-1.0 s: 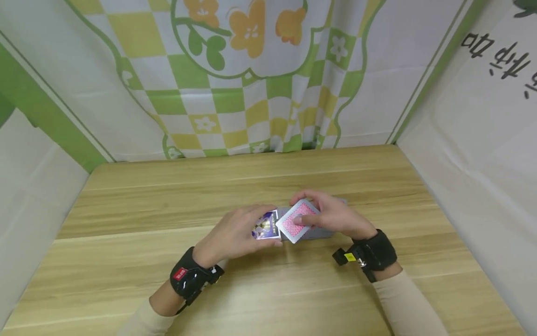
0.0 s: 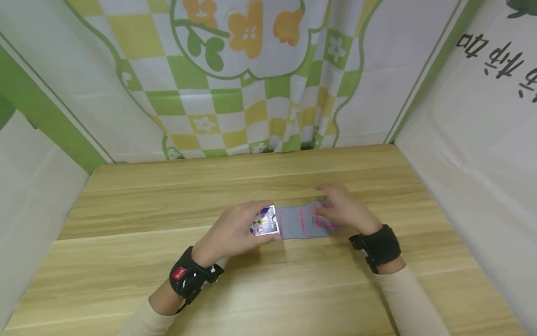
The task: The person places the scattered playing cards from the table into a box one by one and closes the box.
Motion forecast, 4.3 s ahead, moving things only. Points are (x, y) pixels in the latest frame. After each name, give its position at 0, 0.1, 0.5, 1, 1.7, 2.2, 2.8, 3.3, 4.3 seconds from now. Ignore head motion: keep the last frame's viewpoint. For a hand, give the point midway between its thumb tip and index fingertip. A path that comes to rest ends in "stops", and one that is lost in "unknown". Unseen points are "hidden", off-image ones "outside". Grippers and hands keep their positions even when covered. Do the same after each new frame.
red-backed playing card: (331, 216) (335, 209) (340, 207) (322, 205) (295, 213) hidden hidden hidden hidden
red-backed playing card: (331, 217) (331, 217) (331, 217) (331, 217) (331, 217) (331, 217) (332, 215) (323, 217) (279, 214)
right hand: (304, 200) (321, 202) (335, 205) (310, 196) (282, 209) (267, 214) (321, 211) (319, 205) (280, 207)

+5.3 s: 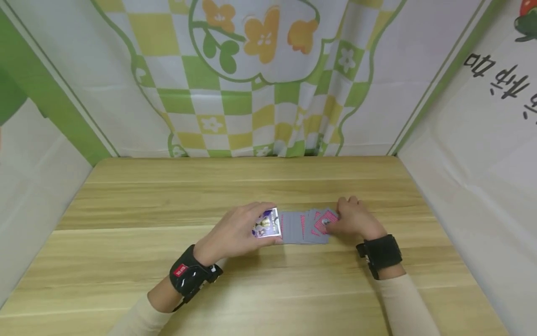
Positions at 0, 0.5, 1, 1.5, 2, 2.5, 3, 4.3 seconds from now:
red-backed playing card: (327, 222) (324, 215) (298, 218) hidden hidden hidden hidden hidden
red-backed playing card: hidden hidden hidden (319, 220) (321, 225) (322, 224) (325, 221) (280, 217)
right hand: (322, 222) (315, 210) (289, 207) (269, 213) (309, 214) (319, 219) (316, 215) (275, 208)

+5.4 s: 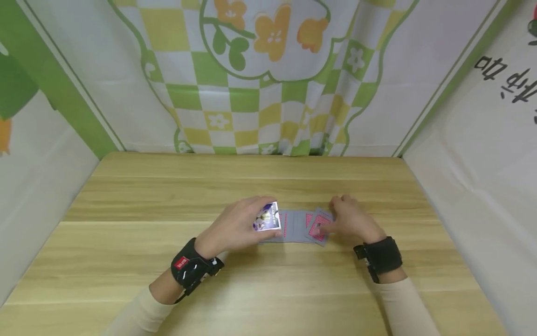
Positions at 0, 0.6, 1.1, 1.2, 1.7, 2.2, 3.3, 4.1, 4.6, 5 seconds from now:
red-backed playing card: (320, 228) (327, 220) (305, 215) (303, 215) (295, 207) hidden hidden hidden hidden hidden
red-backed playing card: hidden hidden hidden hidden hidden (330, 216) (334, 216) (307, 218) (288, 217) (284, 218)
right hand: (314, 217) (320, 218) (294, 204) (291, 206) (284, 202) (267, 206) (326, 211) (297, 211) (274, 210) (265, 215)

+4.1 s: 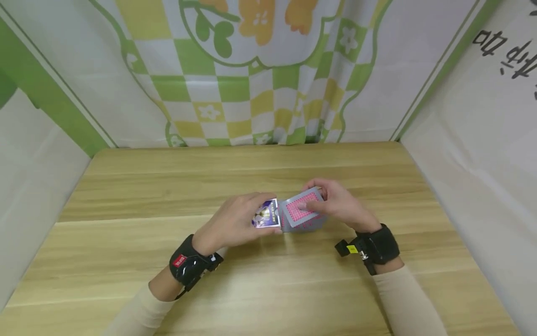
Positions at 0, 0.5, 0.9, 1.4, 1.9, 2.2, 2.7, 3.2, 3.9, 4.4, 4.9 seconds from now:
red-backed playing card: (303, 207) (283, 208) (279, 208) hidden hidden hidden hidden hidden hidden hidden hidden
red-backed playing card: (314, 211) (314, 211) (314, 211) (313, 207) (314, 205) (315, 210) (322, 210) (298, 203) (294, 205) (279, 205) hidden
right hand: (293, 201) (270, 201) (260, 206) (305, 201) (309, 198) (310, 201) (321, 200) (297, 192) (293, 195) (276, 203) (278, 202)

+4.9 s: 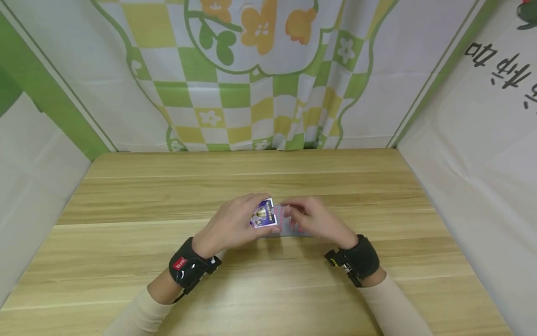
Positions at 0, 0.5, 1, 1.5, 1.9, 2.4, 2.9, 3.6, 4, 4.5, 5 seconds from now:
red-backed playing card: (313, 218) (313, 216) (320, 213) (313, 208) (300, 210) (292, 211) (280, 215) hidden hidden hidden hidden
red-backed playing card: hidden hidden (305, 218) (305, 218) (305, 218) (305, 218) (305, 218) (305, 218) (309, 217) (306, 215) (294, 211)
right hand: (277, 206) (304, 209) (313, 208) (299, 197) (286, 199) (282, 203) (278, 201) (296, 207) (300, 212) (305, 205) (292, 197)

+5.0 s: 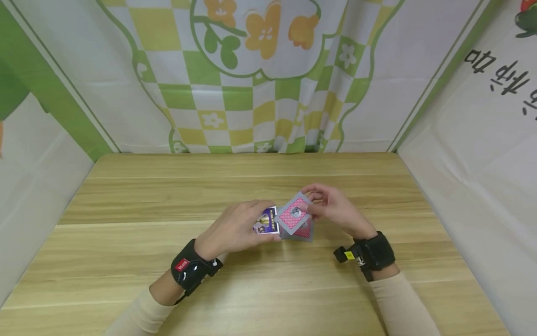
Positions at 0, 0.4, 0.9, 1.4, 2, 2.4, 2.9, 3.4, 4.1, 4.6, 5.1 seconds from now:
red-backed playing card: (295, 214) (288, 211) (276, 217) hidden hidden hidden hidden hidden hidden hidden hidden
red-backed playing card: (304, 229) (304, 229) (304, 229) (304, 229) (305, 224) (304, 215) (297, 214) (294, 214) (284, 205) hidden hidden
right hand: (293, 199) (287, 198) (271, 212) (283, 213) (303, 219) (299, 214) (293, 214) (291, 214) (273, 208) (268, 211) (295, 214)

